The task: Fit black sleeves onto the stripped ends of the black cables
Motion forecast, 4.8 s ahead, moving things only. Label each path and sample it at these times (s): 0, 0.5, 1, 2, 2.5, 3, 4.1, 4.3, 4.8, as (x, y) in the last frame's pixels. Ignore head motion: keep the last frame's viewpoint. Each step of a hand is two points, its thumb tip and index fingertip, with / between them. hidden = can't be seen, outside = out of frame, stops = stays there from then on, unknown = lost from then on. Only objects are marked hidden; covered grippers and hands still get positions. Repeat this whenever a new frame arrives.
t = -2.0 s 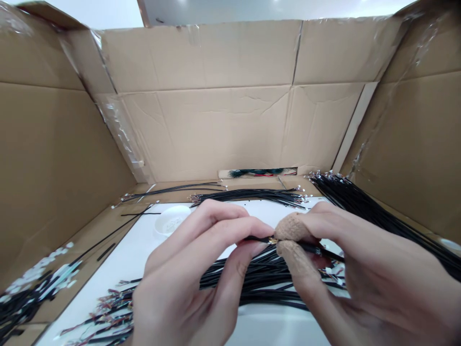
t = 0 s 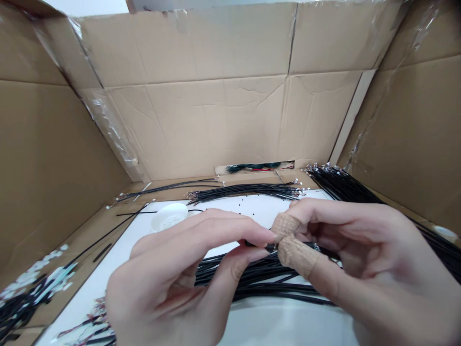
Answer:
black cable with stripped end: (324, 252) (322, 255) (305, 264) (259, 229) (258, 224) (255, 226) (260, 233) (256, 239) (258, 229)
short black sleeve: (268, 247) (266, 246) (254, 234) (192, 207) (183, 214) (200, 215) (207, 231) (191, 239) (211, 216)
left hand: (256, 243)/(281, 249) (268, 245)/(277, 242) (272, 242)/(263, 231) (220, 207)/(199, 194) (211, 213)/(194, 204) (229, 215)/(216, 207) (232, 243)/(234, 239) (213, 259)/(234, 199) (232, 227)/(226, 216)
right hand: (277, 244)/(274, 268) (269, 257)/(267, 214) (261, 257)/(276, 188) (267, 228)/(267, 252) (284, 227)/(282, 250) (273, 230)/(272, 256) (273, 234)/(261, 256) (266, 237)/(258, 265) (271, 231)/(267, 254)

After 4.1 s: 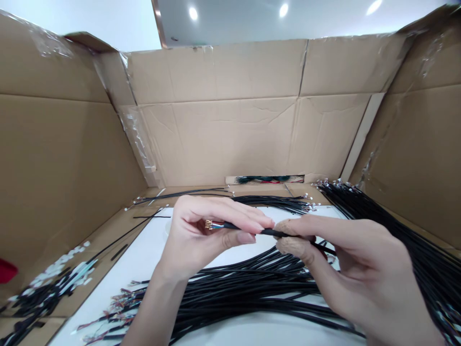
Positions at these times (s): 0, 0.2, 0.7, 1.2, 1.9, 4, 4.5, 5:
black cable with stripped end: (281, 235) (279, 239) (280, 231) (287, 234) (276, 226) hidden hidden hidden
short black sleeve: (241, 228) (234, 231) (244, 216) (263, 223) (230, 203) hidden hidden hidden
black cable with stripped end: hidden hidden hidden hidden hidden (234, 273) (234, 268) (264, 219)
left hand: (260, 240)/(264, 234) (249, 248)/(266, 203) (260, 226)/(256, 217) (279, 233)/(284, 227) (246, 206)/(246, 205) unknown
right hand: (290, 239)/(281, 256) (284, 241)/(278, 264) (289, 236)/(286, 254) (287, 237)/(284, 265) (282, 241)/(281, 240) (226, 281)/(227, 273) (223, 278)/(224, 271) (264, 223)/(265, 222)

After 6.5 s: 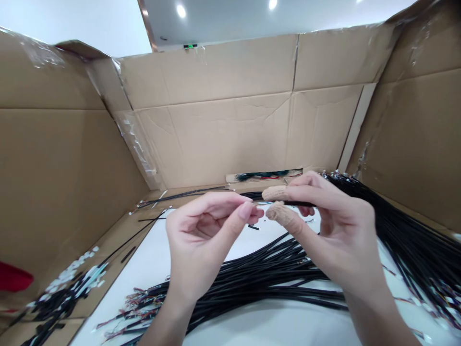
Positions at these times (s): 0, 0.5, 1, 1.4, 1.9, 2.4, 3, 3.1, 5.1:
black cable with stripped end: (295, 203) (297, 212) (309, 213) (311, 220) (310, 220) (308, 215) (302, 216) (302, 216) (309, 210)
left hand: (253, 207)/(256, 207) (262, 213)/(271, 209) (261, 223)/(284, 222) (271, 231)/(292, 226) (277, 229)/(286, 226) (275, 221)/(281, 208) (271, 219)/(270, 210) (272, 222)/(273, 212) (249, 197)/(246, 199)
right hand: (270, 209)/(267, 199) (274, 219)/(265, 202) (279, 223)/(276, 225) (290, 229)/(282, 224) (293, 226)/(286, 218) (296, 222)/(290, 222) (285, 221)/(284, 228) (285, 219)/(285, 227) (302, 198)/(300, 221)

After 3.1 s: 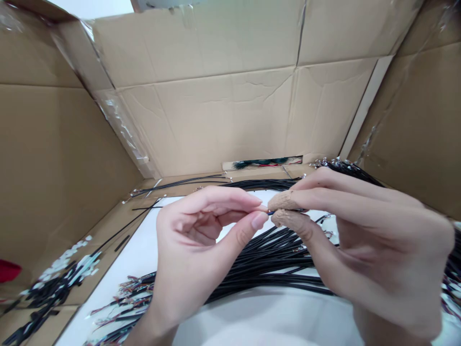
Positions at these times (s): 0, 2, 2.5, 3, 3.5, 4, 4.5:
black cable with stripped end: (303, 210) (312, 204) (324, 202) (326, 203) (346, 205) (332, 210) (328, 217)
left hand: (265, 217)/(265, 206) (242, 186)/(239, 188) unknown
right hand: (281, 213)/(281, 224) (303, 189)/(300, 218) (302, 200)/(306, 215) (307, 199)/(310, 217) (321, 194)/(333, 218) (318, 200)/(312, 217) (317, 213)/(323, 233)

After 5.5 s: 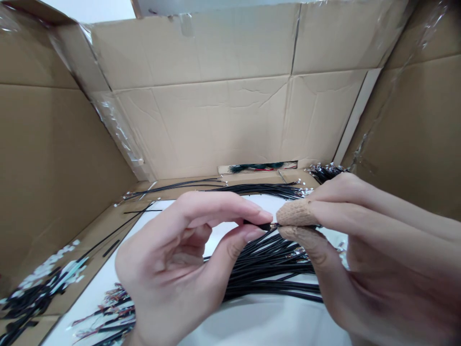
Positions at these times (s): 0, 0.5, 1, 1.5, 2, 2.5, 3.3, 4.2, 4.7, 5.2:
black cable with stripped end: (310, 227) (279, 231) (287, 226) (267, 219) (256, 214) (289, 211) (278, 203) (280, 200) (315, 193) (329, 192)
short black sleeve: (257, 225) (259, 227) (258, 221) (236, 208) (226, 212) (234, 206) (250, 201) hidden hidden hidden
left hand: (295, 229)/(264, 184) (265, 223)/(251, 184) (269, 227)/(259, 198) (240, 209)/(238, 205) (234, 213)/(231, 208) (244, 210)/(235, 209) (231, 196)/(236, 197) (240, 199)/(249, 199) unknown
right hand: (299, 220)/(293, 245) (309, 199)/(246, 165) (271, 236)/(274, 179) (263, 223)/(272, 161) (264, 214)/(260, 179) (271, 212)/(256, 178) (256, 208)/(256, 205) (264, 206)/(258, 212) (298, 195)/(308, 209) (305, 199)/(315, 212)

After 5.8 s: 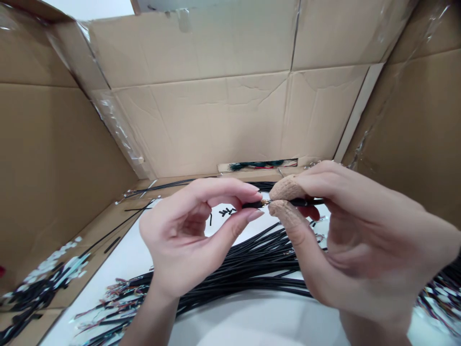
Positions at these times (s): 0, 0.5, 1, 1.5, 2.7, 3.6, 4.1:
black cable with stripped end: (303, 202) (291, 211) (289, 211) (283, 213) (273, 224) (239, 197) (253, 208)
short black sleeve: (252, 205) (246, 206) (243, 210) (243, 217) (228, 211) (189, 190) (219, 202)
left hand: (260, 211)/(262, 193) (253, 205)/(250, 192) (253, 211)/(245, 196) (244, 216)/(241, 196) (256, 221)/(246, 189) (220, 194)/(195, 191) (246, 217)/(228, 200)
right hand: (280, 211)/(275, 213) (276, 213)/(261, 217) (271, 222)/(257, 223) (273, 217)/(258, 222) (267, 220)/(267, 174) (261, 201)/(243, 203) (250, 211)/(243, 232)

